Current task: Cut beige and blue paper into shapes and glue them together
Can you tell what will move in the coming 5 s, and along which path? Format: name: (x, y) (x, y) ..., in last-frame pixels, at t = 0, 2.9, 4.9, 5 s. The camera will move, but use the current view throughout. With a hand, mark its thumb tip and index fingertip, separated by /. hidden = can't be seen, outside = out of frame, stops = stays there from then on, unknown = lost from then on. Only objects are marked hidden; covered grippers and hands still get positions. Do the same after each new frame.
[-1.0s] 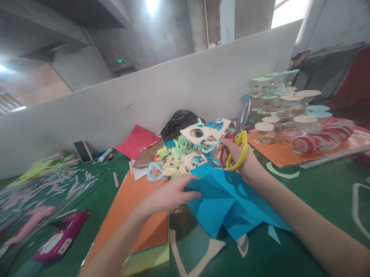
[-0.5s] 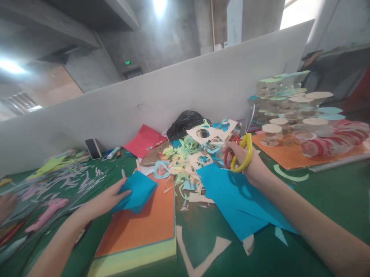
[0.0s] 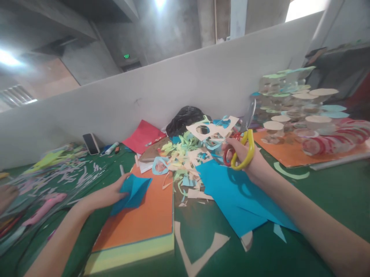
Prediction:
scissors with yellow and red handles: (244, 142) (232, 138) (209, 157) (209, 157)
blue paper strip: (254, 194) (216, 184) (213, 203) (212, 203)
right hand: (225, 141)/(225, 148) (215, 142)/(224, 150) (199, 168)/(205, 168) (199, 168)/(205, 167)

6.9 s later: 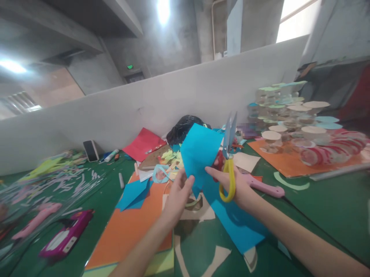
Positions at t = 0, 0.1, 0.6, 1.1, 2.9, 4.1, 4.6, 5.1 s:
scissors with yellow and red handles: (227, 159) (225, 161) (208, 183) (208, 184) (207, 183) (207, 183) (208, 182) (209, 178)
blue paper strip: (201, 154) (197, 153) (157, 146) (167, 147) (177, 150) (186, 154) (189, 161) (186, 174)
left hand: (192, 173)/(191, 168) (193, 173)/(193, 170) (159, 160)/(156, 170) (164, 163)/(163, 170) (172, 165)/(172, 169) (178, 167)/(179, 179) (185, 171)/(184, 181) (185, 172)/(184, 180)
right hand: (207, 165)/(217, 168) (203, 167)/(210, 170) (194, 187)/(210, 198) (194, 186)/(211, 198) (195, 191)/(211, 197) (196, 187)/(210, 202) (197, 184)/(211, 201) (196, 183)/(216, 197)

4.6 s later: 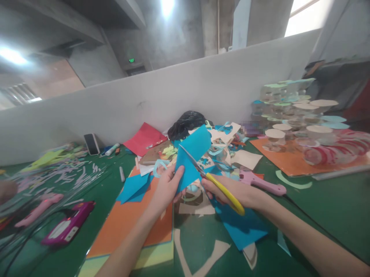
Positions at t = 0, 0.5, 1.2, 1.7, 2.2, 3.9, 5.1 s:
scissors with yellow and red handles: (209, 177) (210, 174) (213, 162) (213, 163) (212, 165) (217, 156) (240, 146)
blue paper strip: (191, 156) (187, 168) (187, 165) (174, 158) (130, 162) (133, 181) (130, 182)
left hand: (186, 166)/(184, 176) (186, 166)/(185, 175) (193, 173)/(183, 160) (178, 163)/(167, 150) (128, 163)/(125, 170) (168, 180)/(160, 198) (130, 182)/(118, 175)
right hand: (198, 179)/(211, 196) (197, 178)/(216, 193) (206, 178)/(211, 176) (206, 176)/(209, 179) (205, 177)/(209, 182) (205, 156)/(208, 177) (225, 146)/(230, 153)

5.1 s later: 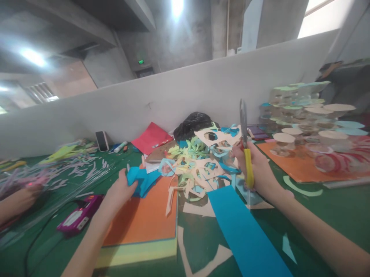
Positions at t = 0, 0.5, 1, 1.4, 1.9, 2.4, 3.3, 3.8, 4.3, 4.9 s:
scissors with yellow and red handles: (246, 148) (240, 152) (238, 154) (237, 155) (239, 152) (239, 148) (214, 186) (211, 186) (219, 190) (219, 190)
blue paper strip: (136, 178) (138, 180) (141, 180) (146, 176) (140, 179) stops
blue paper strip: (245, 233) (245, 233) (245, 233) (245, 233) (253, 239) (232, 197) (172, 147) (189, 147) (218, 144) (196, 150)
left hand: (137, 178)/(125, 170) (135, 179)/(132, 182) (142, 176)/(138, 186) (144, 168)/(136, 187) (238, 220)/(230, 183) (208, 168)/(206, 162) (164, 148)/(160, 150) (183, 150)/(181, 150) (200, 158)/(206, 156) (201, 160)/(200, 159)
right hand: (231, 148)/(236, 155) (227, 151)/(236, 158) (224, 154)/(234, 158) (224, 155)/(231, 158) (226, 151)/(235, 158) (227, 148)/(230, 158) (214, 188)/(217, 179) (206, 179)/(205, 172) (217, 159)/(213, 157) (208, 182)/(202, 173)

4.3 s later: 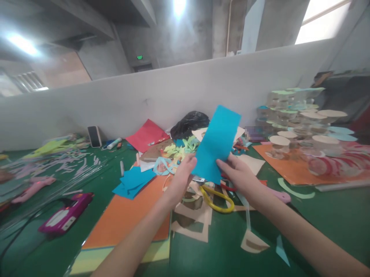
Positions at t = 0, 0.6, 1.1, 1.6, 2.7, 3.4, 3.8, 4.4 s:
blue paper strip: (216, 144) (193, 149) (197, 154) (196, 156) (203, 164) (196, 153) (196, 153) (195, 147)
left hand: (197, 157)/(203, 156) (199, 160)/(197, 159) (202, 162)/(200, 159) (209, 167)/(207, 164) (207, 168)/(203, 166) (207, 164)/(206, 167) (207, 164)/(205, 170) (201, 160)/(198, 169)
right hand: (215, 159)/(211, 158) (204, 183)/(199, 173) (214, 162)/(212, 167) (215, 162)/(215, 156) (214, 162)/(213, 167) (215, 161)/(215, 168) (214, 160)/(214, 169) (228, 148)/(219, 154)

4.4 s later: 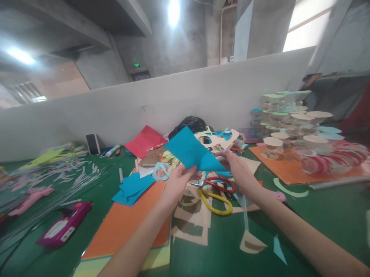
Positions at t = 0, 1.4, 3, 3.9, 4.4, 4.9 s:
scissors with yellow and red handles: (214, 192) (214, 192) (214, 192) (208, 194) (207, 189) (208, 186)
blue paper strip: (193, 152) (200, 158) (188, 152) (186, 144) (180, 141) (171, 138)
left hand: (199, 164)/(195, 173) (204, 170)/(198, 177) (191, 161)/(187, 165) (185, 159)/(185, 159) (179, 157)/(180, 161) (172, 155)/(171, 159)
right hand: (224, 151)/(216, 157) (203, 173)/(205, 182) (214, 158)/(215, 158) (207, 191)/(213, 181) (208, 191)/(213, 182) (211, 189)/(216, 182)

